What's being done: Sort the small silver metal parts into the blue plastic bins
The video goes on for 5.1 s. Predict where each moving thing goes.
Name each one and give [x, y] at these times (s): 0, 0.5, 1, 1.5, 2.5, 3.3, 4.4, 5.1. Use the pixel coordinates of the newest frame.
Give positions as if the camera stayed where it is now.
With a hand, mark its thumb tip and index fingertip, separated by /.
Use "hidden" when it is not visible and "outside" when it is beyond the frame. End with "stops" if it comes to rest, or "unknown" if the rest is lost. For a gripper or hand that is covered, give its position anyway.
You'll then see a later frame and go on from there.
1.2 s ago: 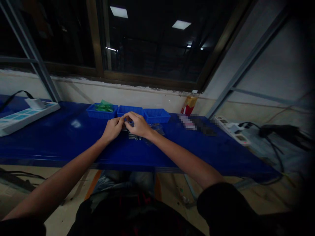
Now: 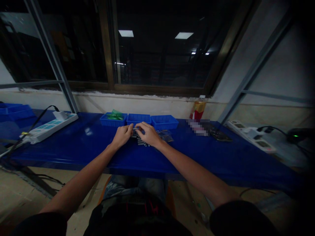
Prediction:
small silver metal cylinder: [134, 128] [137, 128] [144, 119] hidden hidden hidden hidden hidden
left hand: [134, 124]/[133, 133] [134, 126]/[135, 127] [129, 128]/[130, 128] [129, 137]/[127, 135] [132, 129]/[132, 131] [132, 131]/[130, 137] [132, 136]/[134, 135] [132, 136]/[133, 134]
right hand: [137, 130]/[135, 128] [137, 129]/[137, 125] [144, 120]/[145, 121] [148, 121]/[150, 120] [134, 133]/[135, 133] stops

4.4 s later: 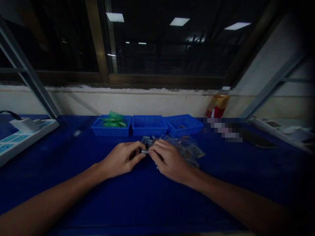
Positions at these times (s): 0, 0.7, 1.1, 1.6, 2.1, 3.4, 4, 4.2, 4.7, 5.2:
left hand: [145, 156]/[146, 152] [145, 156]/[145, 151] [144, 153]/[141, 158] [145, 154]/[146, 154] [146, 152]/[141, 164] [145, 153]/[145, 150] [143, 150]/[143, 151] [144, 153]/[145, 149] stops
right hand: [150, 151]/[150, 156] [149, 152]/[149, 154] [148, 155]/[147, 154] [149, 153]/[149, 154] [149, 159]/[150, 155] [150, 146]/[151, 153] [146, 153]/[146, 151] [148, 152]/[148, 154] [147, 155]/[147, 152] [149, 154]/[149, 154]

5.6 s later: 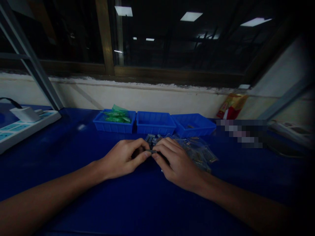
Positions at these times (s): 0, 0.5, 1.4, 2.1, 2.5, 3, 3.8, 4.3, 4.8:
small silver metal cylinder: hidden hidden hidden [152, 155] [151, 154] [151, 156] [152, 156] [150, 161] [151, 166]
left hand: [149, 154]/[149, 152] [150, 154]/[149, 154] [150, 154]/[150, 148] [145, 156]/[144, 150] [146, 153]/[148, 154] [149, 153]/[146, 162] [150, 156]/[149, 159] [148, 160]/[149, 163] [149, 159]/[148, 170]
right hand: [154, 154]/[153, 156] [153, 157]/[153, 152] [156, 155]/[154, 155] [167, 132]/[171, 122] [156, 153]/[153, 143] [154, 158]/[153, 156] [155, 157]/[154, 158] [155, 162]/[153, 159] [154, 166]/[152, 161]

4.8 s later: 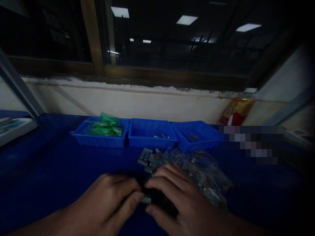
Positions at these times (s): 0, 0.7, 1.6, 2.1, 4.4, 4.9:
small silver metal cylinder: [146, 199] [149, 200] [147, 195] [146, 194] [147, 183] [146, 195]
left hand: [143, 194]/[141, 209] [144, 201]/[139, 212] [143, 199]/[141, 201] [141, 199]/[141, 197] [140, 189]/[141, 185] [140, 191]/[136, 201]

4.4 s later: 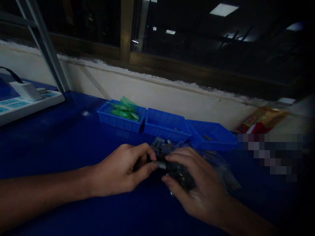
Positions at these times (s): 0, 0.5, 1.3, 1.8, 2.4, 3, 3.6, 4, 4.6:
small silver metal cylinder: [160, 165] [158, 174] [160, 175] [159, 175] [160, 176] [158, 178] [160, 178] [158, 174] [157, 173]
left hand: [155, 166]/[154, 164] [156, 167]/[149, 175] [157, 176]/[154, 177] [156, 180]/[157, 176] [158, 183]/[157, 176] [158, 182]/[154, 180] [157, 177]/[152, 182] [154, 180]/[157, 176] [157, 178]/[155, 174]

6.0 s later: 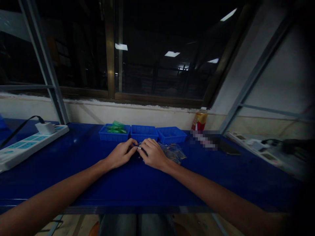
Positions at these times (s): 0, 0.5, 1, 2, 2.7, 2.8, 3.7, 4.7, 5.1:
small silver metal cylinder: [139, 148] [140, 149] [142, 145] [143, 145] [143, 146] [143, 147] [158, 133] hidden hidden
left hand: [138, 148]/[139, 147] [139, 149]/[139, 149] [141, 146]/[141, 145] [142, 148]/[144, 143] [142, 150]/[144, 145] [142, 150]/[144, 146] [138, 148]/[139, 145] [142, 145]/[141, 147] [142, 150]/[143, 149]
right hand: [140, 150]/[141, 150] [140, 152]/[140, 147] [144, 146]/[143, 147] [145, 147]/[145, 151] [146, 147]/[145, 151] [146, 146]/[146, 152] [156, 132]/[156, 133] [144, 151]/[143, 148] [145, 149]/[145, 149]

